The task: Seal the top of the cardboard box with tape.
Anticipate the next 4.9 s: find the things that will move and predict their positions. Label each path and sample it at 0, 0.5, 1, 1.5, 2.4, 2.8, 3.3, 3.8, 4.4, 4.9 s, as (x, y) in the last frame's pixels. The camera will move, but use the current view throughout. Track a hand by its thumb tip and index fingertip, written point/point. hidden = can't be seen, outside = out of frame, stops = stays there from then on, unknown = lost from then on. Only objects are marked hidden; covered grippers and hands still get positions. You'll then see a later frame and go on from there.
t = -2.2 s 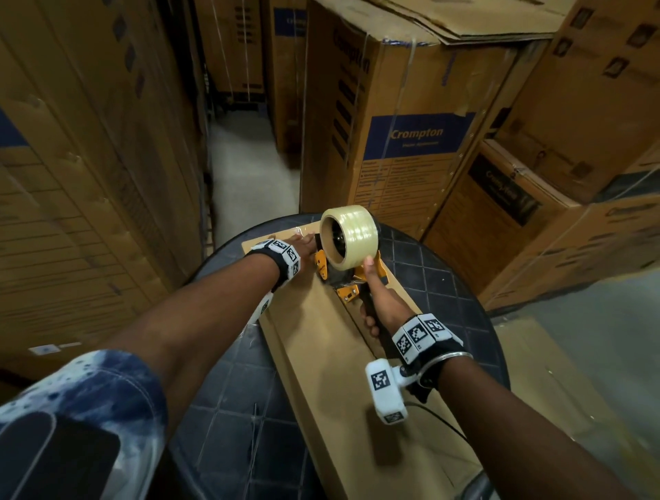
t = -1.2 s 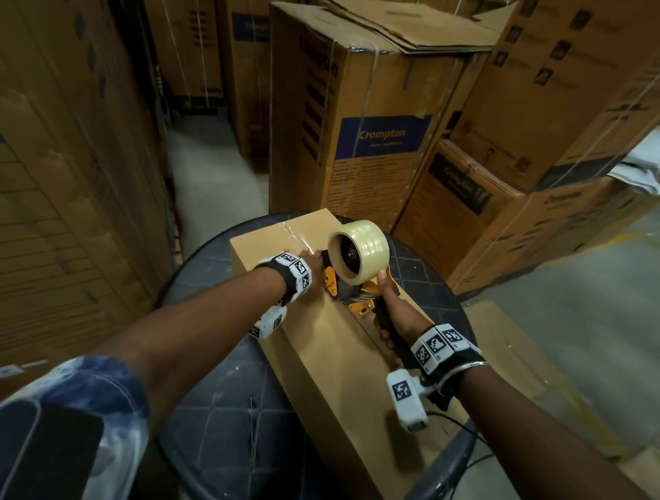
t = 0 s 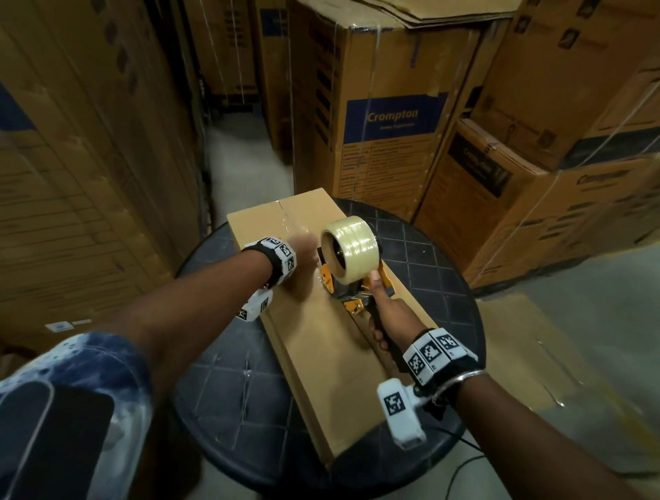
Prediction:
orange tape dispenser with clear tape roll: (352, 274) (352, 270) (349, 262) (373, 294) (370, 270) (380, 279) (397, 296) (395, 300) (419, 336) (417, 338)
plain brown cardboard box: (322, 309) (315, 305) (313, 291) (321, 292) (318, 278) (317, 272) (318, 265) (319, 268) (311, 265) (318, 276)
left hand: (314, 256)/(312, 237) (308, 273)/(312, 256) (304, 262)/(306, 246) (315, 261)/(318, 239) (334, 267)/(332, 245) (332, 260)/(327, 244) (346, 283)/(344, 258) (355, 293)/(350, 267) (353, 295)/(347, 268) (380, 361)/(375, 309)
right hand: (371, 270)/(364, 324) (368, 263)/(361, 314) (365, 257)/(367, 310) (392, 296)/(379, 343) (384, 265)/(374, 316) (401, 275)/(396, 327) (416, 296)/(410, 348) (413, 298)/(409, 349) (442, 338)/(427, 386) (437, 339)/(430, 391)

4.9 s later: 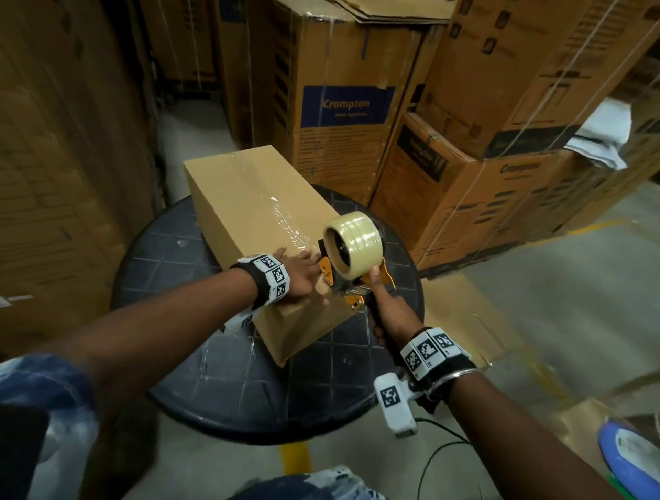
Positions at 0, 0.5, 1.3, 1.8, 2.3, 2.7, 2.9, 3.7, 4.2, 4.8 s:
orange tape dispenser with clear tape roll: (355, 269) (360, 257) (379, 282) (383, 313) (389, 316) (385, 313) (383, 311) (384, 303) (409, 309) (424, 305)
plain brown cardboard box: (273, 229) (277, 226) (285, 222) (291, 227) (297, 226) (300, 224) (303, 223) (306, 224) (312, 225) (312, 227)
left hand: (328, 300)/(324, 260) (329, 285)/(328, 251) (325, 285)/(338, 257) (324, 283)/(342, 253) (353, 280)/(349, 270) (355, 275)/(345, 255) (350, 269)/(346, 243) (330, 284)/(349, 274) (348, 280)/(346, 282) (350, 281)/(364, 239)
right hand: (369, 264)/(367, 315) (374, 249)/(370, 304) (394, 285)/(386, 333) (405, 318)/(389, 351) (409, 323)/(395, 356) (402, 319)/(395, 353) (400, 317)/(392, 352) (401, 306)/(397, 341) (429, 313)/(409, 347) (440, 310)/(435, 345)

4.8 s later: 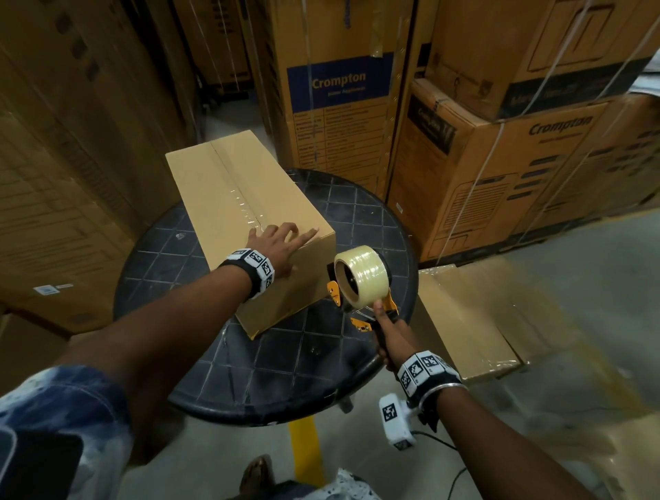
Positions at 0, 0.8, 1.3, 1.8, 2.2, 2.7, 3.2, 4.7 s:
orange tape dispenser with clear tape roll: (362, 294) (350, 270) (330, 248) (310, 247) (288, 250) (260, 237) (197, 236) (163, 220)
plain brown cardboard box: (250, 214) (248, 220) (244, 221) (241, 228) (232, 235) (227, 228) (235, 232) (200, 232)
left hand: (296, 269)/(311, 224) (293, 262)/(288, 232) (275, 273)/(280, 242) (262, 282)/(277, 254) (239, 273)/(202, 263) (234, 274)/(184, 284) (190, 267)/(160, 253) (147, 256)/(152, 253)
right hand: (375, 300)/(376, 339) (360, 272)/(351, 316) (341, 254)/(334, 298) (325, 248)/(317, 304) (302, 249)/(301, 303) (272, 233)/(280, 288) (199, 226)/(233, 276) (178, 209)/(198, 268)

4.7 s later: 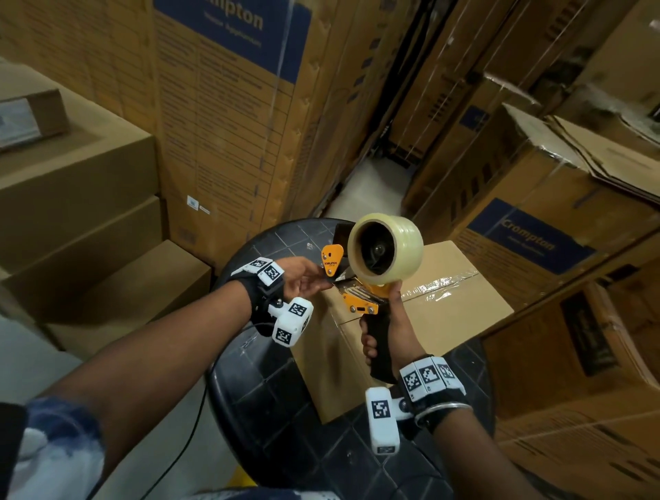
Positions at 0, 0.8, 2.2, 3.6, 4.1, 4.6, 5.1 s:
orange tape dispenser with clear tape roll: (376, 275) (359, 286) (353, 288) (371, 320) (374, 313) (374, 311) (381, 325)
left hand: (323, 277)/(329, 278) (312, 262)/(312, 268) (313, 262)/(305, 280) (312, 274)/(318, 270) (315, 266)/(319, 262) (329, 296)/(339, 281) (324, 291)/(342, 280)
right hand: (398, 279)/(366, 332) (376, 285)/(365, 342) (371, 284)/(357, 342) (390, 320)/(377, 381) (393, 312)/(377, 373) (390, 310)/(369, 373) (399, 324)/(384, 386)

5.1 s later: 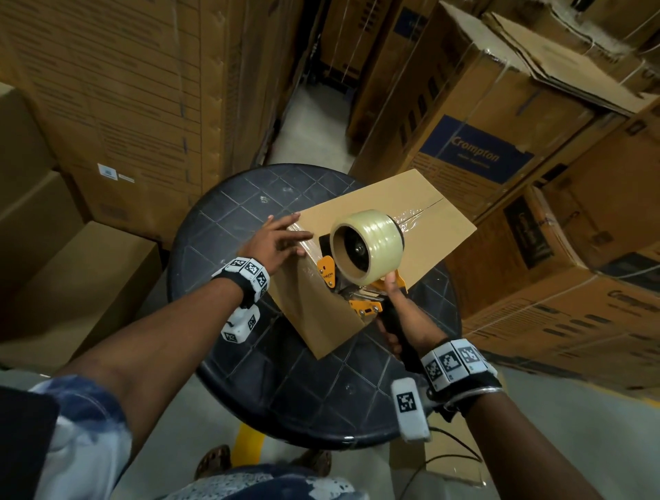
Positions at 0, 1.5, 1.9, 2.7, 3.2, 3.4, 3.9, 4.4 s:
orange tape dispenser with clear tape roll: (365, 273) (391, 304) (394, 307) (417, 329) (417, 331) (419, 330) (417, 333) (429, 356)
plain brown cardboard box: (366, 247) (371, 244) (377, 245) (394, 253) (395, 252) (396, 252) (395, 251) (400, 259)
left hand: (295, 248)/(312, 233) (326, 272)/(331, 241) (341, 297)/(348, 271) (342, 298)/(353, 268) (347, 310)/(354, 283) (350, 318)/(353, 287) (347, 313)/(351, 286) (360, 321)/(361, 278)
right hand: (385, 270)/(376, 330) (417, 304)/(395, 348) (422, 310)/(409, 361) (448, 331)/(427, 382) (447, 337)/(422, 378) (447, 336)/(425, 380) (450, 342)/(420, 378) (455, 362)/(441, 407)

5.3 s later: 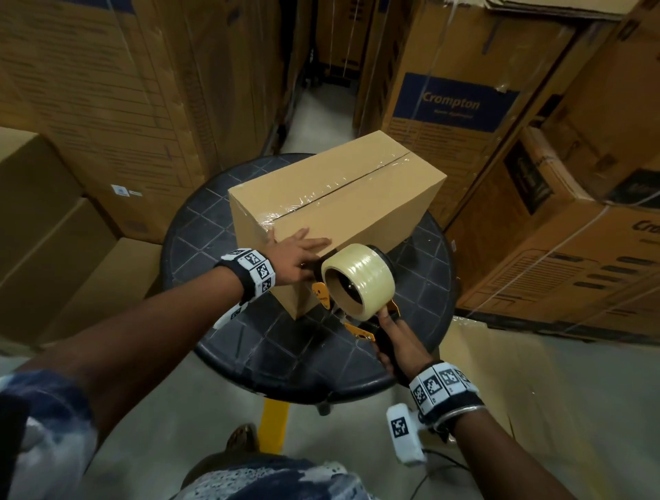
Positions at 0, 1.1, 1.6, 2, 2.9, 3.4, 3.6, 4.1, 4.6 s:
orange tape dispenser with clear tape roll: (357, 298) (341, 298) (342, 298) (377, 297) (387, 284) (374, 264) (367, 257) (360, 241) (337, 230)
plain brown cardboard box: (334, 206) (336, 205) (335, 207) (336, 208) (332, 205) (319, 204) (312, 203) (304, 201) (296, 224)
left hand: (319, 275)/(328, 260) (307, 277)/(327, 262) (310, 278)/(329, 262) (317, 275)/(314, 279) (325, 264)/(328, 227) (318, 277)/(331, 238) (320, 263)/(331, 240) (309, 274)/(322, 241) (247, 282)/(272, 257)
right hand: (376, 304)/(370, 338) (361, 306)/(359, 336) (361, 303)/(359, 337) (392, 304)/(384, 342) (403, 289)/(384, 332) (389, 266)/(365, 307) (380, 259)/(354, 300) (378, 249)/(346, 291) (358, 238)/(319, 286)

